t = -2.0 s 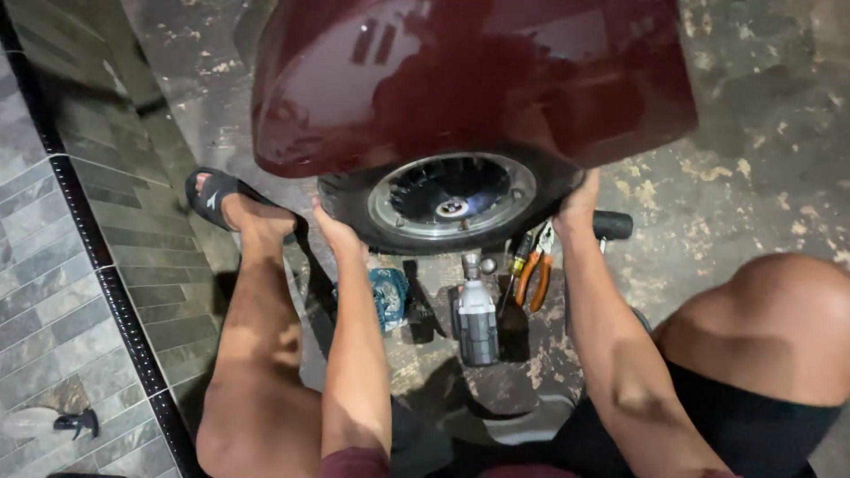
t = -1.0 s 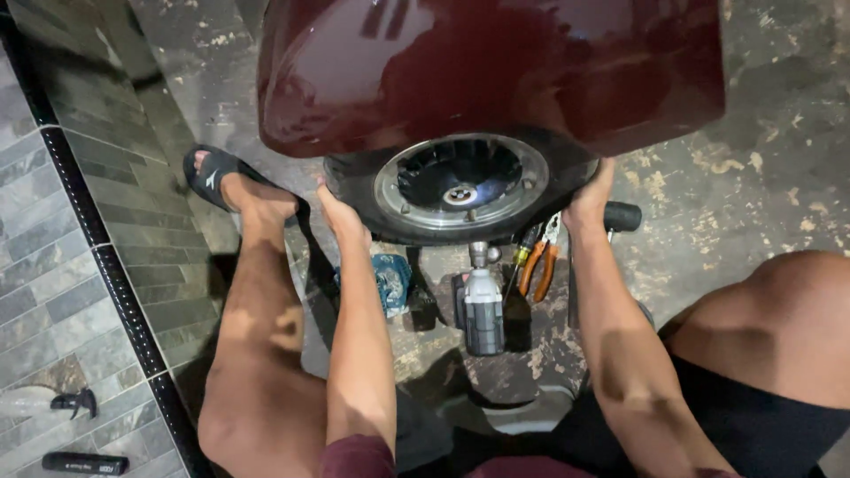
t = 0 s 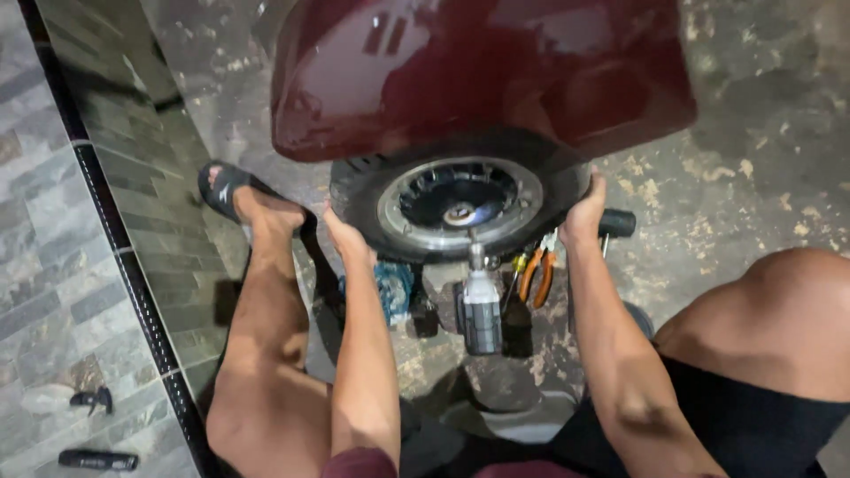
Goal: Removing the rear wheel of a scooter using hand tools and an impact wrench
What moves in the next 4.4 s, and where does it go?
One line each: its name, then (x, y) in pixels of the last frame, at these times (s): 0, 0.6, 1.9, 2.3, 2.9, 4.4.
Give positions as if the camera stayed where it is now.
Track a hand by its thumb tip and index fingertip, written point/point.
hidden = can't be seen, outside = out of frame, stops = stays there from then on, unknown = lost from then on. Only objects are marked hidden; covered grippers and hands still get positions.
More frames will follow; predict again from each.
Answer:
cordless impact wrench: (479, 308) (479, 308) (522, 310) (674, 272) (731, 154) (753, 147)
left hand: (325, 189)/(343, 189) (327, 200)/(343, 195) (451, 293)/(435, 286) (500, 272)/(480, 260) (585, 270)/(584, 269) (322, 194)/(335, 188)
right hand: (595, 164)/(573, 157) (597, 163)/(574, 158) (497, 347)/(502, 284) (651, 309)/(612, 240) (719, 189)/(717, 164) (597, 161)/(577, 160)

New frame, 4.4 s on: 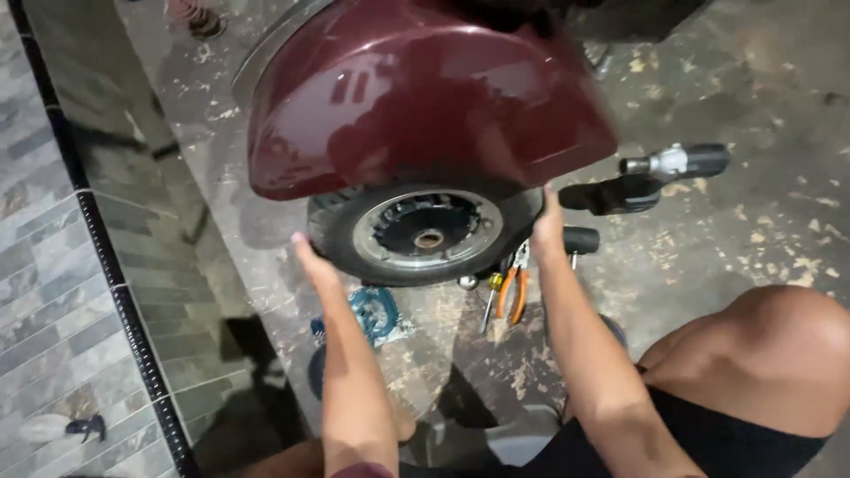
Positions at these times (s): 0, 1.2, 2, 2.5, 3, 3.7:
scooter wheel with black tire: (425, 230) (422, 252) (342, 281) (297, 323) (254, 312) (276, 263)
blue patterned rag: (372, 316) (372, 316) (372, 316) hidden hidden (403, 320)
left hand: (294, 228)/(309, 222) (297, 265)/(311, 255) (290, 238)/(265, 241) (202, 274)/(152, 293) (192, 285)/(135, 286) (212, 188)/(175, 187)
right hand: (545, 185)/(530, 185) (548, 207)/(531, 211) (409, 264)/(418, 242) (237, 331)/(239, 305) (357, 303)/(348, 297) (427, 302)/(421, 296)

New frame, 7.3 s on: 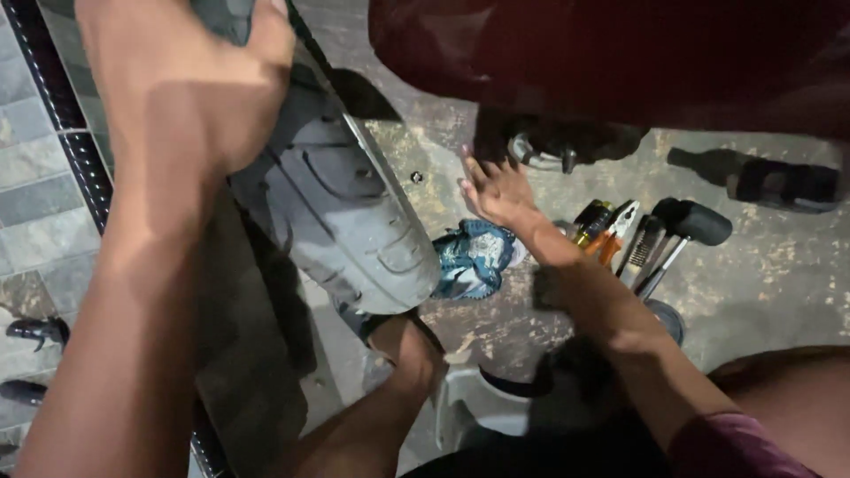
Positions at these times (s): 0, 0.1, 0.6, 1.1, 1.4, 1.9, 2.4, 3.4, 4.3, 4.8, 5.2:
scooter wheel with black tire: (332, 186) (330, 189) (338, 191) (330, 177) (338, 177) (341, 175) (347, 172) (352, 157) (353, 154) (345, 155) (287, 148)
left hand: (264, 3)/outside outside (276, 13)/outside (271, 21)/outside (280, 24)/outside (289, 25)/outside (296, 15)/outside (325, 12)/outside (320, 7)/outside outside (256, 1)/outside
right hand: (466, 187)/(469, 155) (463, 189)/(467, 154) (468, 192)/(481, 167) (565, 199)/(552, 197) (572, 188)/(555, 192) (570, 189)/(559, 194) (572, 189)/(568, 200) (556, 169)/(553, 167) (552, 176)/(551, 173) (573, 178)/(576, 175) (520, 236)/(520, 224)

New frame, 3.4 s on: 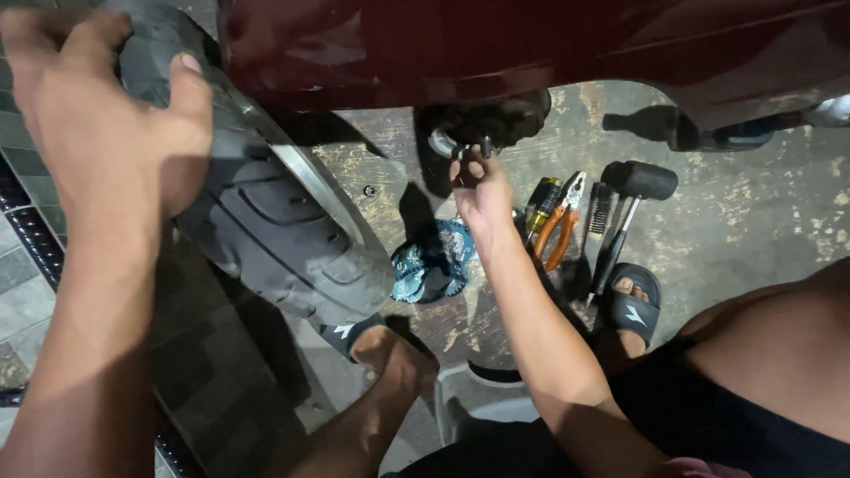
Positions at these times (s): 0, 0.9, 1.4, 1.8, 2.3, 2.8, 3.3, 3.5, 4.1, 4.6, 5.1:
scooter wheel with black tire: (263, 189) (265, 186) (255, 188) (209, 197) (154, 199) (129, 216) (127, 218) (111, 211) (154, 188) stops
blue patterned rag: (432, 260) (432, 260) (432, 260) (432, 260) (432, 260) (432, 260) (432, 260) (432, 260) (436, 251) (411, 203) (433, 193)
left hand: (179, 67)/(124, 27) (176, 65)/(120, 25) (161, 57)/(110, 26) (124, 76)/outside (8, 115)/outside outside outside (206, 176)/(184, 144) (419, 240)/(383, 233) (380, 190)/(371, 193) (402, 167)/(391, 181)
right hand: (485, 152)/(482, 151) (485, 159)/(483, 157) (505, 156)/(506, 151) (475, 223)/(473, 212) (311, 260)/(338, 237) (288, 274)/(324, 247) (286, 275)/(315, 249) (297, 262)/(318, 241) (439, 241)/(436, 223) (425, 196)/(419, 186) (427, 187)/(420, 179)

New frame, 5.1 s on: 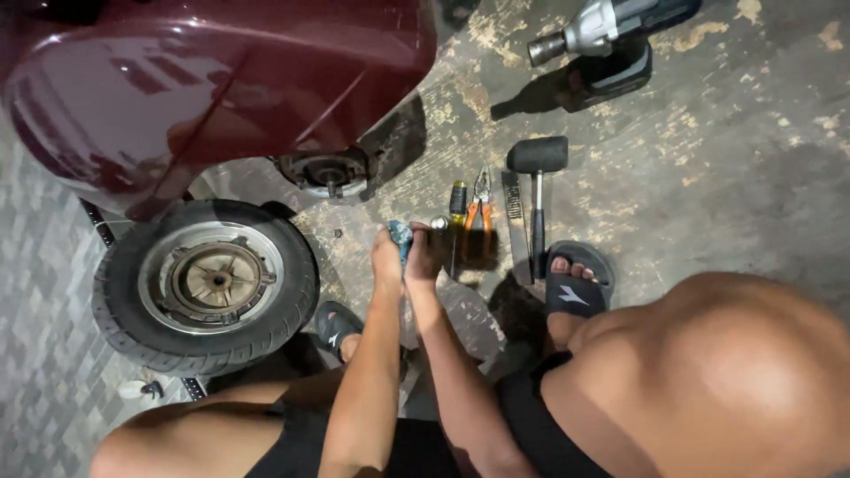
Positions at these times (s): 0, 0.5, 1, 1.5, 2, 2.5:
blue patterned rag: (400, 239) (398, 235) (391, 258) (394, 278) (408, 269) (428, 285)
left hand: (381, 223)/(392, 232) (374, 218)/(380, 225) (372, 245)/(373, 249) (379, 261)/(377, 264) (357, 238)/(370, 241) (327, 211)/(357, 200)
right hand: (415, 229)/(410, 224) (413, 217)/(405, 207) (411, 240)/(399, 238) (417, 268)/(405, 256) (425, 264)/(416, 260) (434, 250)/(437, 246)

